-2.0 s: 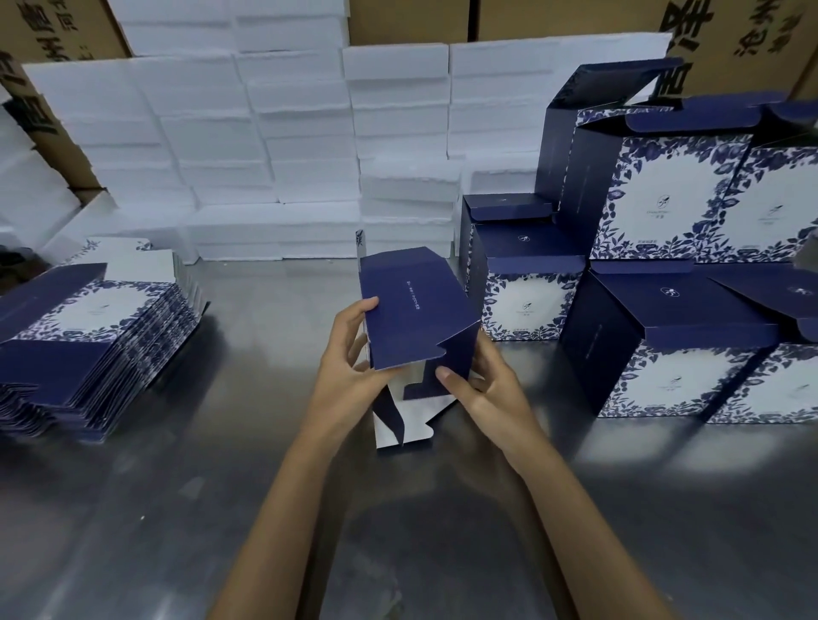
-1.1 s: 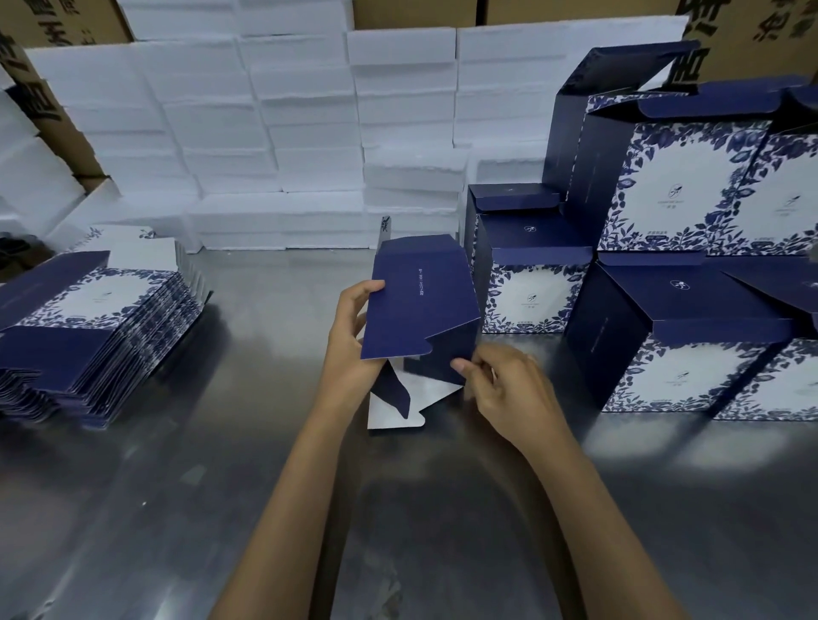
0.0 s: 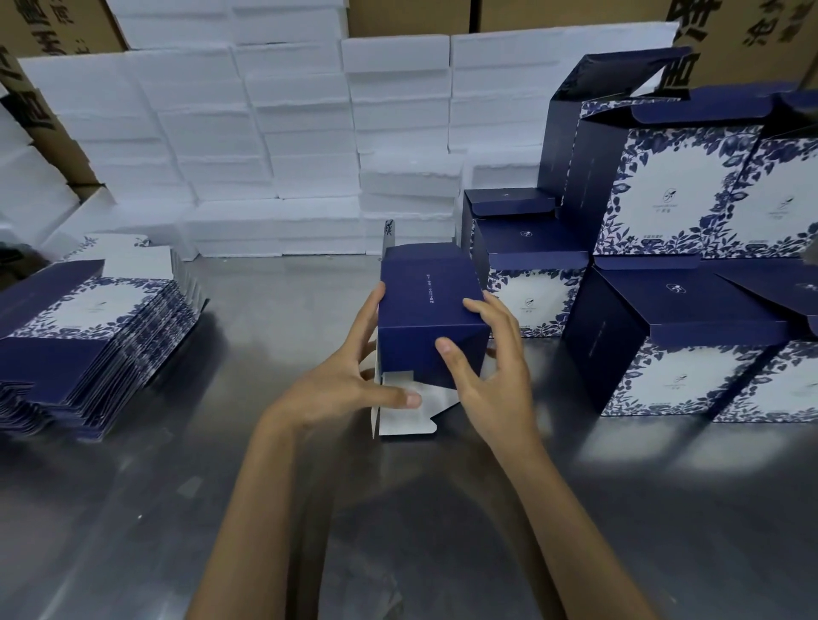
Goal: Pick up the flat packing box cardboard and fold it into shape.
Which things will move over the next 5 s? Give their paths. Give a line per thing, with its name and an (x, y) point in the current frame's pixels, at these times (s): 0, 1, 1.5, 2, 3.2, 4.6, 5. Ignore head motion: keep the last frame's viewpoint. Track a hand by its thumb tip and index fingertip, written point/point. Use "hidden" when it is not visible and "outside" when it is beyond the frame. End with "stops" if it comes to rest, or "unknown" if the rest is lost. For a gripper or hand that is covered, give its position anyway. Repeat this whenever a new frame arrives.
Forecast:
navy and white floral cardboard box: (431, 326) (434, 321) (404, 306) (421, 309) (421, 325) stops
left hand: (423, 399)/(389, 284) (420, 332)/(425, 313) (350, 326)/(348, 299) (415, 372)/(430, 379) (409, 337)/(415, 319) (429, 365)/(410, 318) (410, 354)/(370, 287)
right hand: (443, 340)/(463, 304) (449, 328)/(442, 312) (460, 333)/(440, 325) (447, 334)/(442, 295) (430, 332)/(431, 312) (457, 385)/(452, 321) (434, 357)/(458, 314)

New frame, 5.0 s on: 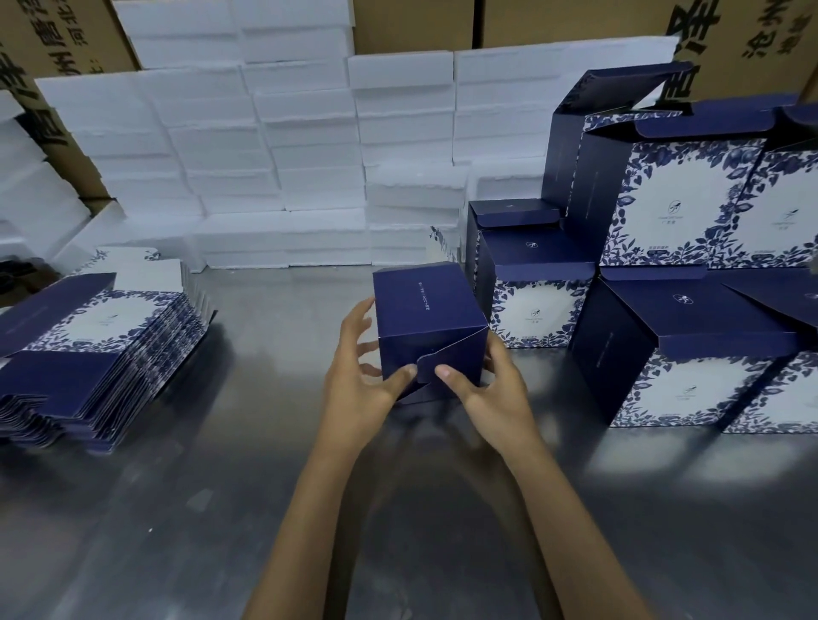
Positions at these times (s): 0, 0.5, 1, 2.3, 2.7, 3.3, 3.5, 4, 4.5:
navy and white floral cardboard box: (431, 332) (442, 335) (435, 334) (480, 366) (487, 381) (491, 380) (488, 382) (489, 386) (481, 397)
left hand: (418, 366)/(378, 299) (413, 365)/(388, 307) (390, 323)/(383, 302) (440, 352)/(419, 347) (432, 337)/(417, 376) (440, 330)/(421, 360) (440, 314)/(421, 347) (428, 310)/(419, 341) (494, 310)/(468, 307)
right hand: (442, 368)/(465, 325) (456, 354)/(474, 336) (445, 355)/(461, 333) (498, 345)/(522, 318) (511, 349)/(534, 311) (536, 366)/(539, 309) (538, 367)/(537, 308) (517, 369)/(535, 307) (535, 357)/(527, 316)

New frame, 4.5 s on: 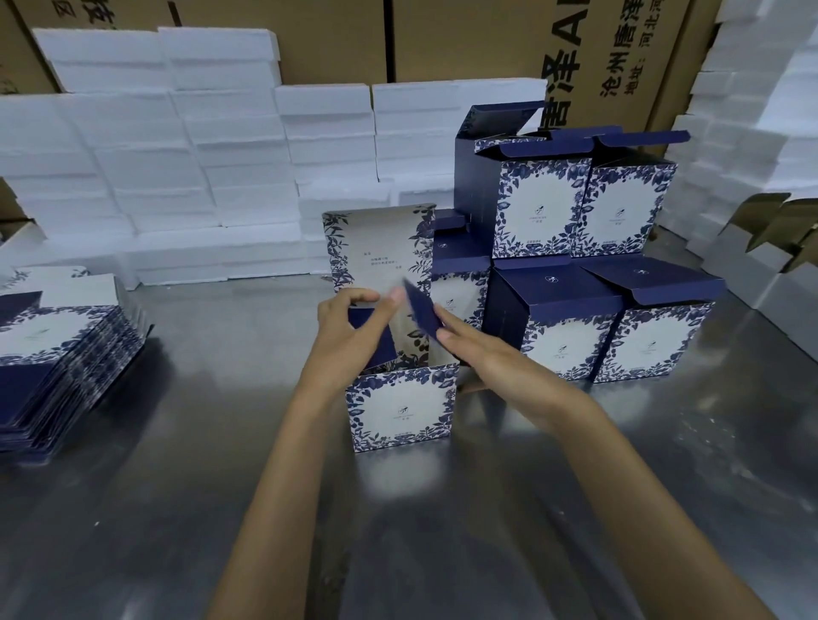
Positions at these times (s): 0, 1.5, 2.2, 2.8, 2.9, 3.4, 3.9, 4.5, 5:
navy and white floral cardboard box: (397, 364) (405, 368) (408, 365) (421, 382) (420, 380) (420, 382) (423, 386) (440, 372) (441, 375)
left hand: (401, 292)/(385, 295) (429, 348)/(391, 316) (329, 283)/(331, 279) (384, 309)/(393, 307) (388, 306)/(398, 318) (390, 302)/(393, 319) (363, 300)/(369, 322) (431, 334)/(426, 339) (439, 371)/(437, 362)
right hand: (434, 325)/(432, 298) (440, 311)/(460, 316) (465, 242)/(440, 262) (411, 304)/(402, 313) (409, 301)/(405, 315) (419, 301)/(417, 315) (441, 301)/(443, 318) (432, 370)/(433, 343) (440, 375)/(442, 363)

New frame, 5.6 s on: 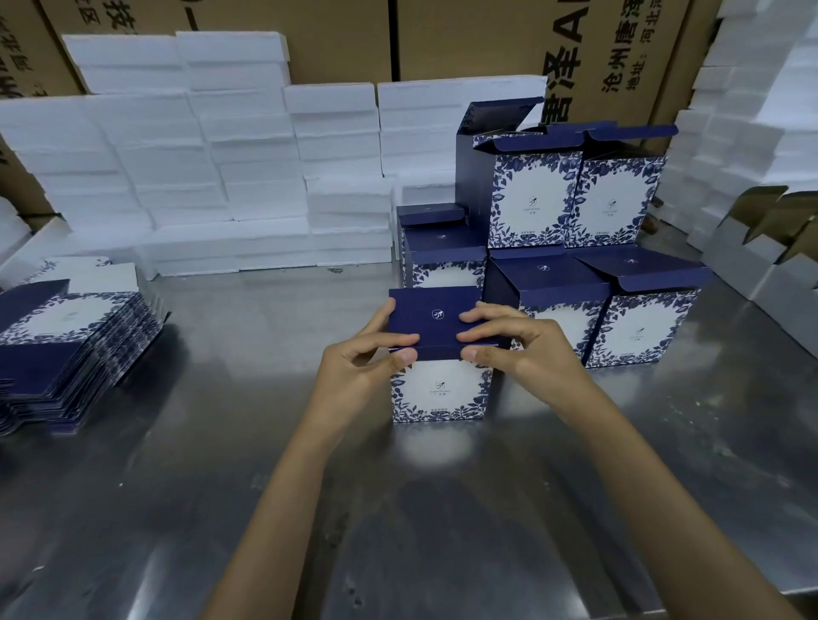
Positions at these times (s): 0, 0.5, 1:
navy and white floral cardboard box: (438, 354) (452, 345) (459, 308)
left hand: (413, 355)/(417, 336) (412, 350)/(417, 329) (435, 312)/(436, 297)
right hand: (465, 355)/(459, 336) (498, 344)/(484, 329) (496, 356)/(499, 299)

